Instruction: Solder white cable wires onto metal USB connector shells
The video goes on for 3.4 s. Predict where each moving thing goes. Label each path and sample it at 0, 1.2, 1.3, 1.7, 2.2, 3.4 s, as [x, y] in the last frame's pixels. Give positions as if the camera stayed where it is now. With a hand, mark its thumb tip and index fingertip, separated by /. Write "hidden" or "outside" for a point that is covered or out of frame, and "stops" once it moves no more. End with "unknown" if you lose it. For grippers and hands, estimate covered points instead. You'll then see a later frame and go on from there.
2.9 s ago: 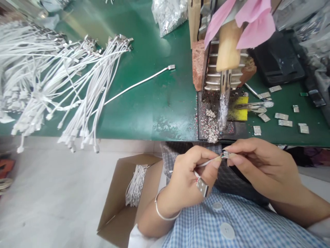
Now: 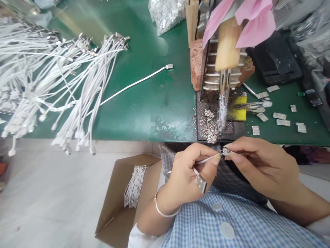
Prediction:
white USB cables with metal connectors: [204, 165] [206, 169] [206, 167] [204, 158] [203, 162] [204, 174]
thin solder wire: hidden [231, 147] [226, 149] [225, 142] [225, 142] [223, 156]
left hand: [219, 160]/[216, 162] [205, 157]/[214, 155] [207, 155]/[215, 154] [210, 147]/[215, 149] [210, 148]/[217, 149] [207, 158]/[214, 157]
right hand: [230, 156]/[226, 150] [237, 152]/[242, 155] [232, 153]/[236, 157] [232, 146]/[236, 153] [230, 145]/[234, 152] [232, 160]/[233, 166]

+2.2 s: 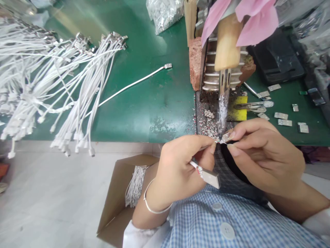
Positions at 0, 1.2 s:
white USB cables with metal connectors: [203, 165] [204, 176]
thin solder wire: [225, 143] [224, 158]
left hand: [210, 150]/[218, 151] [207, 160]/[214, 159]
right hand: [230, 147]/[235, 154] [232, 161]/[234, 168]

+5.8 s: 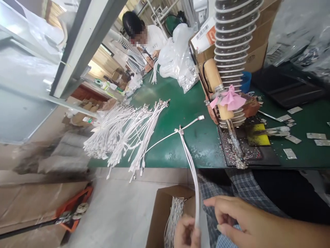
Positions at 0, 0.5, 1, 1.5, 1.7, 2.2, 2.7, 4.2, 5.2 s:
small bunch of white USB cables: [194, 176] [199, 200] [227, 199] [245, 201] [238, 197] [238, 197] [238, 193] [233, 164] [234, 163]
left hand: [196, 228]/[196, 227] [206, 225]/[202, 195] [230, 207]/[246, 209] [247, 210]/[261, 217] [239, 200]/[243, 200] [254, 200]/[252, 206] [252, 194]/[253, 200] [242, 168]/[242, 174] [242, 165]/[242, 169]
right hand: [227, 224]/[225, 232] [226, 239]/[224, 244] [272, 215]/[278, 227] [266, 196]/[268, 206] [264, 197]/[263, 204] [265, 196]/[260, 202] [268, 193]/[256, 193] [259, 168]/[258, 175] [257, 163]/[256, 168]

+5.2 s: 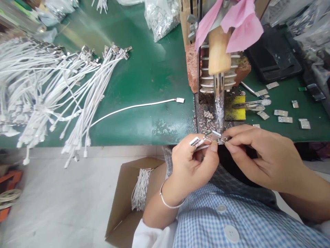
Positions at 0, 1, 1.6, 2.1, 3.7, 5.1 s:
small bunch of white USB cables: [206, 143] [212, 161] [222, 189] [214, 179] [213, 173] [210, 144]
left hand: [215, 145]/[214, 150] [212, 162]/[215, 165] [232, 184]/[229, 190] [229, 178]/[226, 181] [220, 165]/[221, 172] [214, 144]/[212, 149]
right hand: [230, 143]/[228, 148] [238, 163]/[234, 168] [241, 192]/[237, 192] [241, 167]/[243, 174] unknown

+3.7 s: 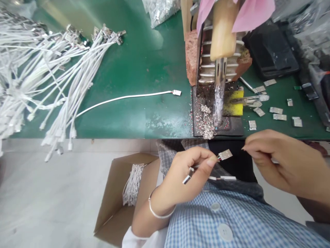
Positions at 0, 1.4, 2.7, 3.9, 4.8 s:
small bunch of white USB cables: [207, 169] [206, 139] [205, 142] [211, 172] [211, 172]
thin solder wire: hidden [221, 136] [219, 141] hidden [229, 159]
left hand: [215, 160]/[215, 167] [209, 139]/[207, 143] [206, 145]/[206, 150] [213, 171]/[217, 175] [210, 166]/[213, 175]

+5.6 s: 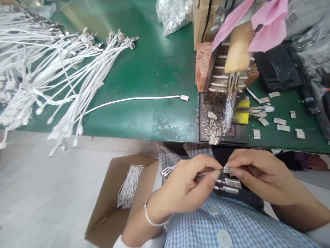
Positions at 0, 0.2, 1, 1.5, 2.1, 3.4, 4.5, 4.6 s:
small bunch of white USB cables: [218, 178] [218, 178] [217, 176] [218, 174] [218, 173] stops
left hand: [216, 175]/[221, 174] [216, 176]/[219, 175] [216, 172]/[215, 177] [213, 170]/[219, 177] [212, 169]/[218, 175] [216, 167]/[217, 171] [216, 165]/[220, 164] [217, 165]/[221, 163]
right hand: [233, 170]/[229, 171] [233, 170]/[228, 172] [233, 168]/[229, 171] [235, 168]/[230, 174] [234, 167]/[227, 172] [236, 162]/[229, 168] [234, 159]/[229, 166] [237, 158]/[230, 162]

